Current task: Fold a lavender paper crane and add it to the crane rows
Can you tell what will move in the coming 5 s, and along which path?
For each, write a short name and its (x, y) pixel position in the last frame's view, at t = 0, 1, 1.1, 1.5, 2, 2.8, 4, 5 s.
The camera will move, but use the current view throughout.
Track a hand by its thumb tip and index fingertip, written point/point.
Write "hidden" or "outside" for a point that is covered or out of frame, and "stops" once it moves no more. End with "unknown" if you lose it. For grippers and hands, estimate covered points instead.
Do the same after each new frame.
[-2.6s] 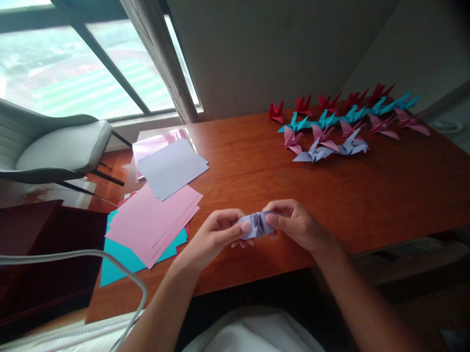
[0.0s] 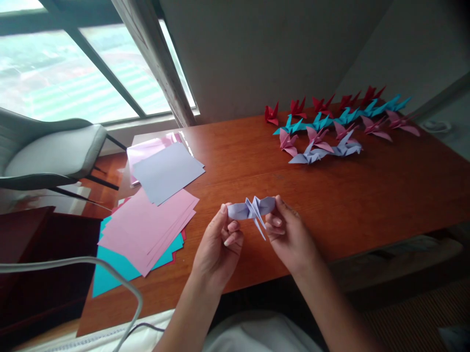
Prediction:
lavender paper crane: (253, 210) (251, 220) (251, 219) (255, 230) (256, 224) (260, 239) (257, 230) (256, 247)
left hand: (228, 208)/(226, 211) (249, 227)/(245, 237) (248, 225)/(246, 236) (254, 230)/(252, 244) (248, 222)/(250, 239) (251, 235)/(244, 253) (237, 241)/(230, 266) (237, 261)/(238, 264)
right hand: (275, 197)/(276, 208) (271, 208)/(274, 208) (267, 213)/(269, 211) (259, 227)/(264, 238) (268, 218)/(267, 231) (273, 228)/(274, 242) (292, 228)/(285, 254) (276, 250)/(280, 262)

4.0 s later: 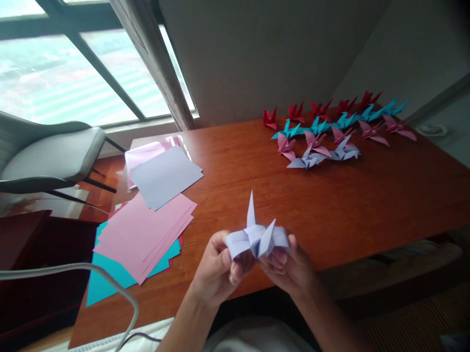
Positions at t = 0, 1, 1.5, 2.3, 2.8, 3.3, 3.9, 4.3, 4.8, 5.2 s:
lavender paper crane: (256, 238) (254, 255) (254, 251) (256, 250) (257, 249) (256, 248) (255, 245) (256, 248) (255, 244) (254, 243)
left hand: (235, 249)/(228, 275) (235, 269)/(236, 272) (233, 257)/(232, 263) (235, 265)/(237, 269) (240, 259)/(235, 272) (238, 257)/(232, 263) (228, 256)/(228, 261) (232, 262)/(229, 266) (233, 249)/(230, 255) (230, 245)/(225, 253)
right hand: (290, 236)/(283, 261) (275, 258)/(279, 269) (278, 253)/(282, 262) (281, 244)/(286, 259) (281, 243)/(288, 256) (279, 244)/(284, 256) (280, 240)/(286, 254) (280, 242)/(285, 256) (276, 242)/(283, 254) (275, 241)/(282, 254)

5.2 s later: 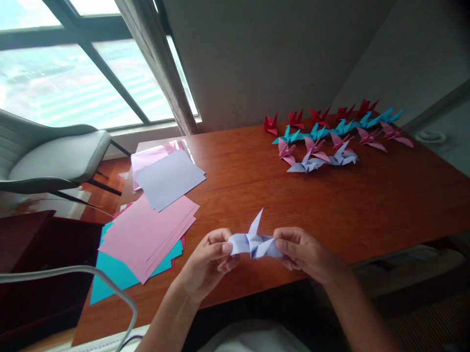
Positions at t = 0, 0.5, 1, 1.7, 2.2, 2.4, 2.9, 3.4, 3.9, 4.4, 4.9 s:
lavender paper crane: (255, 244) (254, 245) (260, 243) (256, 237) (258, 245) (259, 246) (256, 235) (256, 232) (257, 234) (265, 244) (260, 251)
left hand: (232, 245)/(226, 254) (234, 241)/(222, 256) (243, 247)/(236, 261) (243, 234)/(237, 253) (236, 236)/(230, 257) (238, 237)/(234, 258) (240, 229)/(236, 247) (239, 225)/(237, 245) (239, 225)/(238, 243) (249, 237)/(247, 254) (251, 255)/(248, 265)
right hand: (275, 243)/(282, 256) (276, 239)/(283, 254) (280, 235)/(287, 250) (270, 235)/(271, 251) (278, 240)/(280, 260) (279, 239)/(279, 257) (271, 228)/(274, 248) (273, 229)/(271, 247) (281, 227)/(278, 249) (282, 238)/(278, 250) (279, 245)/(275, 256)

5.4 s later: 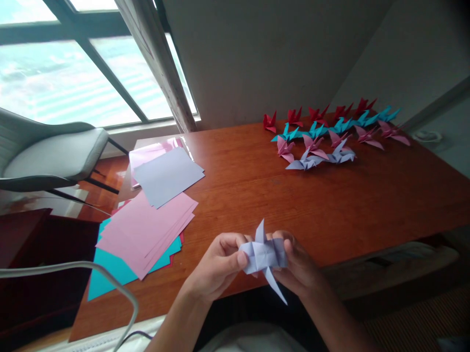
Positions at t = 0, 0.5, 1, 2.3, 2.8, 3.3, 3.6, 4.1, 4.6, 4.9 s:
lavender paper crane: (264, 255) (260, 252) (263, 255) (258, 238) (259, 242) (261, 240) (260, 244) (261, 245) (261, 232) (258, 232)
left hand: (249, 256)/(247, 269) (257, 255)/(252, 263) (251, 258)/(247, 269) (237, 245)/(233, 260) (243, 241)/(236, 258) (241, 233)/(238, 253) (249, 240)/(250, 256) (244, 239)/(240, 256) (241, 228)/(237, 246) (235, 227)/(231, 245)
right hand: (287, 241)/(285, 260) (271, 243)/(269, 255) (282, 244)/(279, 257) (301, 222)/(282, 244) (280, 230)/(280, 245) (282, 232)/(278, 240) (274, 238)/(271, 245) (279, 234)/(274, 241) (283, 225)/(278, 236) (279, 227)/(278, 238)

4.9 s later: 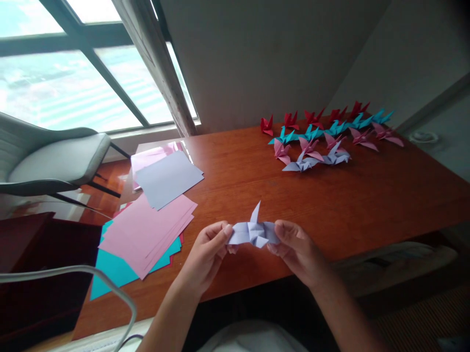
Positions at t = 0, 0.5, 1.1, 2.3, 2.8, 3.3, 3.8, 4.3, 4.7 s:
lavender paper crane: (255, 232) (249, 232) (244, 224) (244, 224) (244, 224) (254, 245) (257, 254) (259, 257) (259, 259)
left hand: (233, 227)/(229, 244) (228, 223)/(222, 243) (218, 224)/(221, 218) (215, 229)/(217, 223) (246, 243)/(241, 235) (239, 235)/(240, 242) (244, 241)/(242, 250) (249, 241)/(248, 248) (253, 240)/(250, 249)
right hand: (275, 227)/(274, 237) (272, 227)/(273, 244) (285, 218)/(280, 216) (284, 222)/(279, 223) (285, 222)/(280, 224) (284, 220)/(278, 221) (269, 231)/(266, 233) (272, 232)/(271, 238) (276, 236)/(270, 239)

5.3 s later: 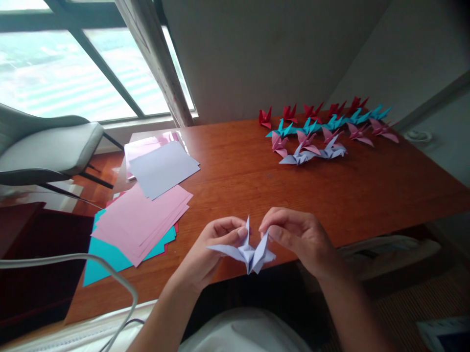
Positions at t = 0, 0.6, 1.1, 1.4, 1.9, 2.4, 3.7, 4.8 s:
lavender paper crane: (249, 254) (261, 233) (267, 244) (264, 249) (259, 230) (259, 224) (259, 252) (254, 266)
left hand: (251, 230)/(247, 239) (221, 209)/(224, 205) (260, 235)/(263, 236) (261, 234)/(256, 238) (254, 224)/(251, 225) (255, 219)/(252, 221) (259, 236)/(257, 234) (256, 245)/(256, 245)
right hand: (268, 230)/(263, 236) (272, 220)/(266, 223) (272, 224)/(268, 229) (293, 209)/(287, 215) (286, 207)/(281, 214) (282, 201)/(278, 208) (256, 231)/(252, 229) (256, 243)/(258, 240)

